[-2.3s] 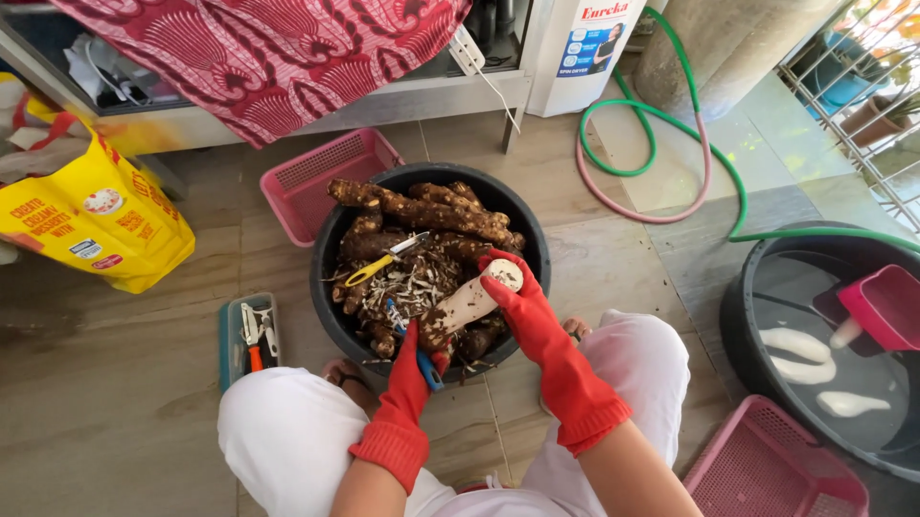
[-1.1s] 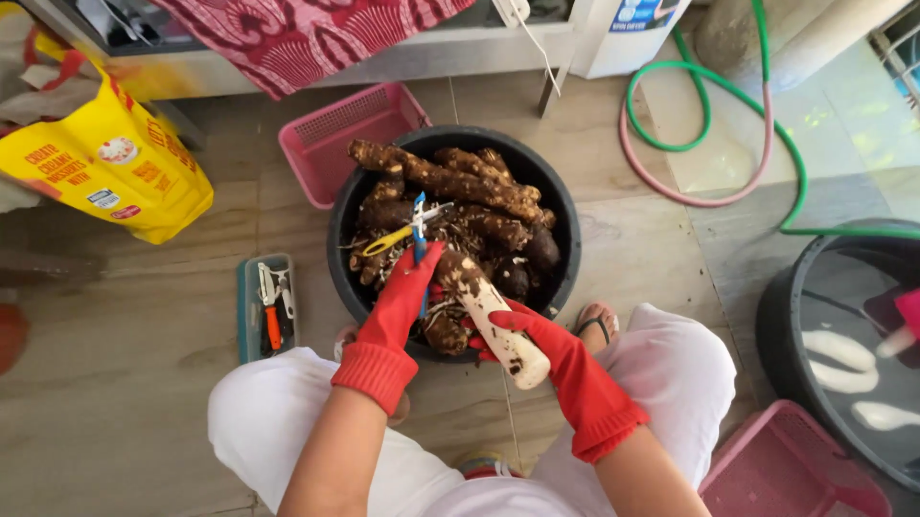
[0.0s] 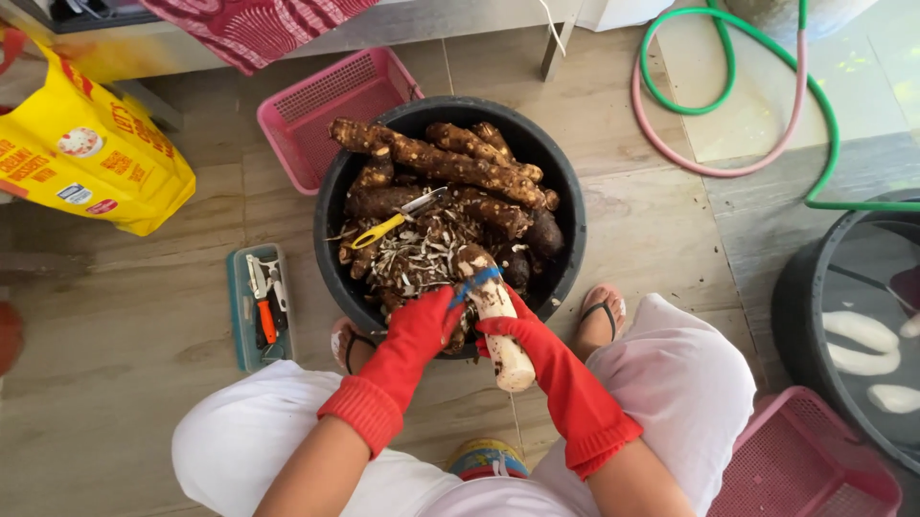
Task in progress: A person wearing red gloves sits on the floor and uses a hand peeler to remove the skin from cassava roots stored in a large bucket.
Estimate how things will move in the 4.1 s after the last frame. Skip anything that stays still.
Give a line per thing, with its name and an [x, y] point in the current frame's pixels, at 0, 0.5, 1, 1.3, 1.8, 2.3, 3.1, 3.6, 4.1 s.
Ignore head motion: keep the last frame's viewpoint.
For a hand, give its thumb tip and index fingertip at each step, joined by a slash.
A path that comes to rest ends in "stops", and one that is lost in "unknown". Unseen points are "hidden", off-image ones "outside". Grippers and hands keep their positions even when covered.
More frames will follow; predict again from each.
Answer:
partly peeled white cassava root: [494, 314] [494, 312] [478, 333] [472, 333] [470, 338] [470, 339] [475, 340] [473, 340] [467, 336]
blue peeler: [470, 286] [478, 294] [471, 312] [430, 279] [426, 289] [429, 291] [451, 304] [412, 288] [439, 293]
left hand: [460, 307]/[446, 309] [471, 313]/[456, 319] [461, 331]/[448, 331] [427, 292]/[416, 302] [420, 299]/[411, 310] [426, 305]/[419, 309] [443, 328]/[433, 334] [410, 311]/[410, 320] [431, 308]/[422, 311]
right hand: [481, 325]/[498, 284] [479, 324]/[504, 281] [456, 349]/[473, 302] [452, 355]/[471, 301] [445, 362]/[470, 307] [452, 362]/[475, 307] [453, 357]/[474, 305] [453, 357]/[474, 309] [447, 365]/[479, 318]

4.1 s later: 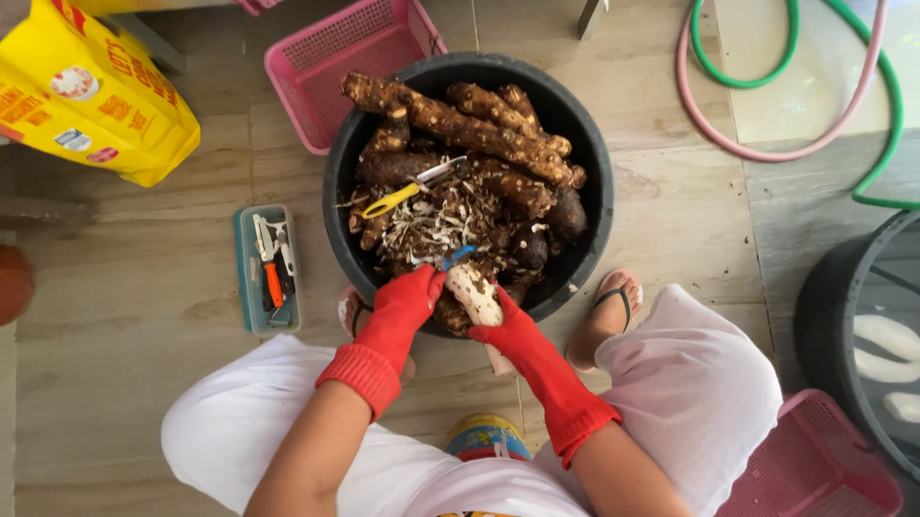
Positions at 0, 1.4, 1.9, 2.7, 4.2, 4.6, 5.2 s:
partly peeled white cassava root: [479, 306] [479, 297] [481, 298] [480, 296] [473, 293] stops
blue peeler: [451, 260] [424, 245] [462, 275] [447, 247] [471, 283] [423, 229] [454, 260]
left hand: [443, 276]/[434, 277] [421, 260]/[413, 264] [451, 295]/[438, 302] [443, 260]/[438, 267] [457, 295]/[444, 308] [417, 241]/[406, 244] [442, 273]/[428, 285]
right hand: [457, 335]/[492, 288] [457, 332]/[482, 278] [456, 328]/[482, 274] [455, 332]/[480, 280] [477, 336]/[494, 280] [474, 339]/[489, 282] [482, 332]/[493, 276]

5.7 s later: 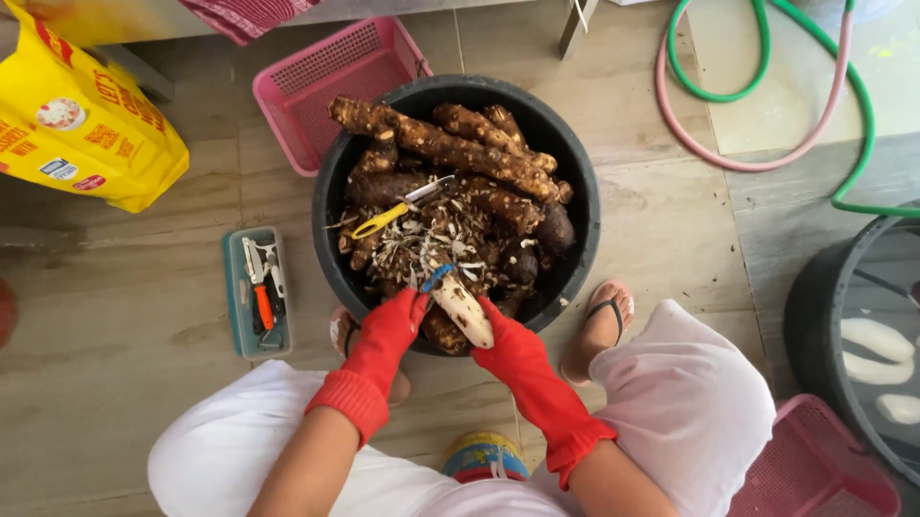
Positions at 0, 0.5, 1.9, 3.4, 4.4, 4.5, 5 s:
partly peeled white cassava root: [460, 307] [459, 306] [458, 306] [462, 307] [456, 304] [455, 303] [459, 284]
blue peeler: [433, 280] [427, 272] [402, 264] [431, 270] [424, 254] [410, 243] [430, 268]
left hand: [426, 297]/[418, 304] [423, 287]/[414, 289] [402, 281]/[407, 292] [428, 287]/[420, 290] [420, 267]/[407, 273] [405, 256]/[395, 262] [458, 269]/[449, 273]

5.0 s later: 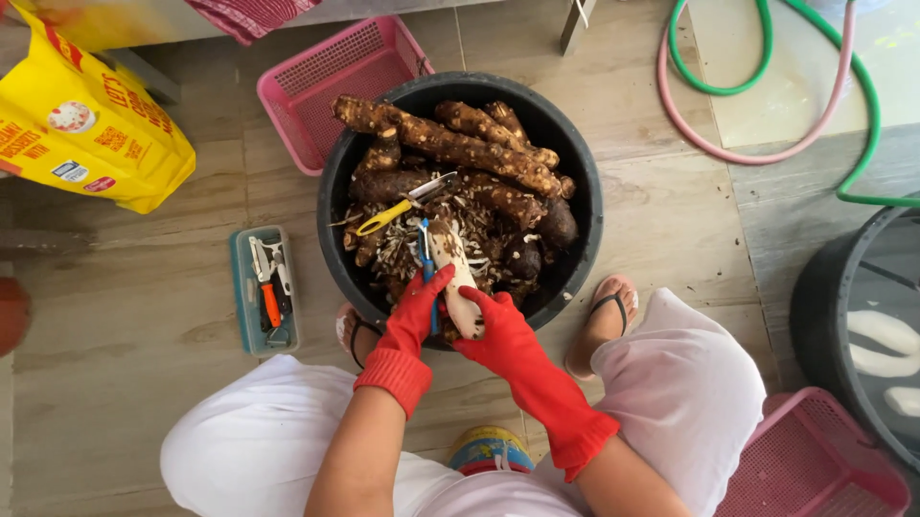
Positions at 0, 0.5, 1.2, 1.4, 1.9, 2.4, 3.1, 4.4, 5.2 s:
partly peeled white cassava root: [456, 281] [494, 295] [491, 308] [483, 306] [493, 305] [491, 301] [482, 287] [511, 275] [519, 189]
blue peeler: [427, 266] [471, 265] [463, 259] [431, 242] [479, 288] [479, 279] [438, 248] [415, 276] [415, 276]
yellow-handled metal peeler: [404, 204] [404, 204] [404, 204] [404, 204] [404, 204] [404, 204] hidden [395, 203] [416, 163]
left hand: [455, 266]/[446, 271] [474, 279]/[468, 281] [459, 274]/[446, 276] [434, 262]/[426, 263] [465, 303]/[453, 298] [466, 294]/[453, 290] [442, 267]/[428, 263] [397, 230]/[389, 215] [483, 198]/[479, 159]
right hand: [457, 347]/[462, 291] [476, 304]/[486, 277] [465, 317]/[486, 276] [458, 319]/[479, 280] [454, 318]/[495, 270] [462, 320]/[505, 267] [472, 324]/[504, 260] [506, 278]/[509, 261] [509, 180]/[514, 142]

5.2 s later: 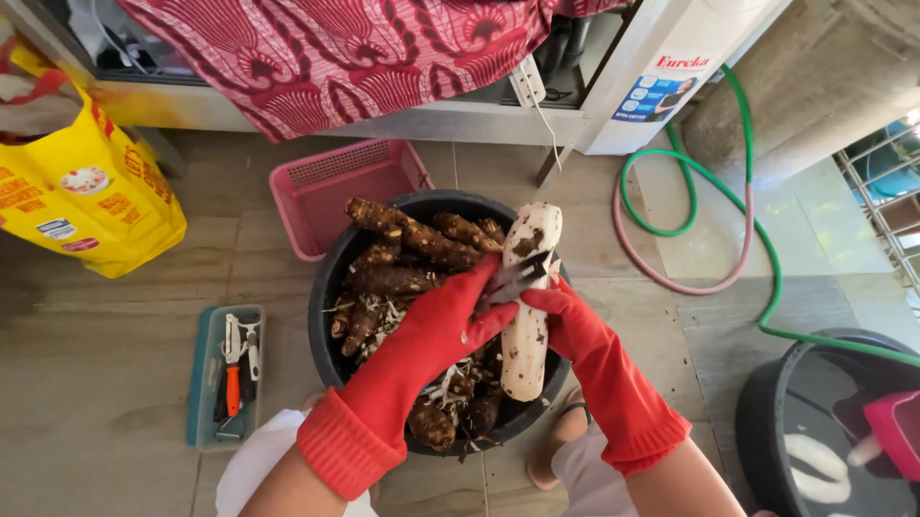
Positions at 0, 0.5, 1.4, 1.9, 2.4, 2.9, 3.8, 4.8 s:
partly peeled white cassava root: [528, 302] [528, 306] [533, 298] [530, 306] [531, 303] [530, 303] [531, 309] [522, 319]
yellow-handled metal peeler: [503, 284] [503, 285] [503, 280] [497, 278] [493, 275] [505, 260] [482, 276] [484, 284]
left hand: [518, 310]/[510, 277] [505, 305]/[496, 265] [504, 305]/[497, 259] [495, 300]/[495, 257] [495, 295]/[493, 252] [496, 272]/[499, 268] [473, 300]/[470, 264] [479, 303]/[479, 265]
right hand: [522, 294]/[524, 263] [499, 320]/[515, 260] [502, 317]/[513, 253] [495, 328]/[508, 262] [497, 315]/[506, 266] [496, 310]/[511, 270] [499, 314]/[508, 274] [491, 324]/[502, 285]

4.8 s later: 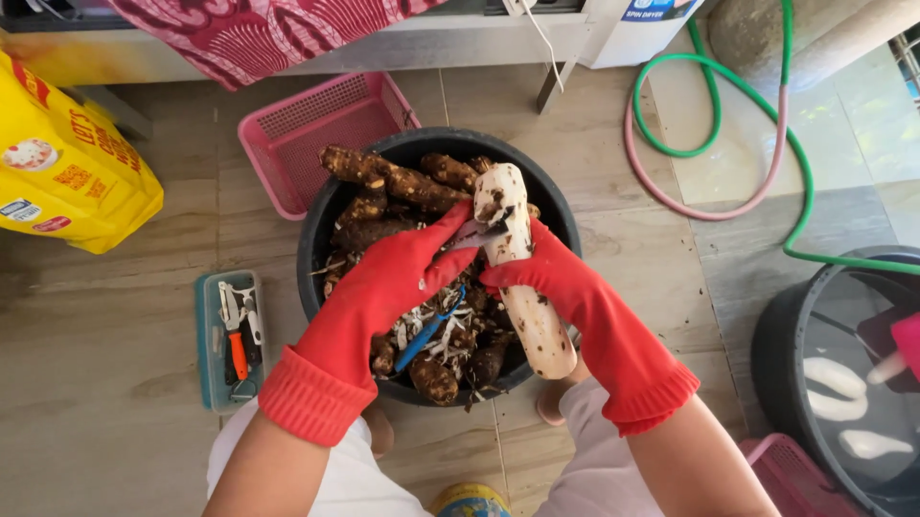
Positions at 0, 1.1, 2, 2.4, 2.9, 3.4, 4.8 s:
yellow-handled metal peeler: [469, 238] [480, 211] [460, 228] [477, 216] [460, 224] [468, 220] [496, 276]
left hand: [467, 258]/[467, 211] [479, 229]/[473, 211] [457, 249]/[449, 210] [473, 224]/[470, 206] [461, 247]/[450, 196] [471, 246]/[461, 208] [497, 302]/[491, 234]
right hand: [483, 279]/[496, 232] [483, 271]/[499, 224] [477, 271]/[500, 216] [476, 274]/[496, 225] [481, 277]/[497, 225] [471, 291]/[482, 232] [558, 188]/[506, 214]

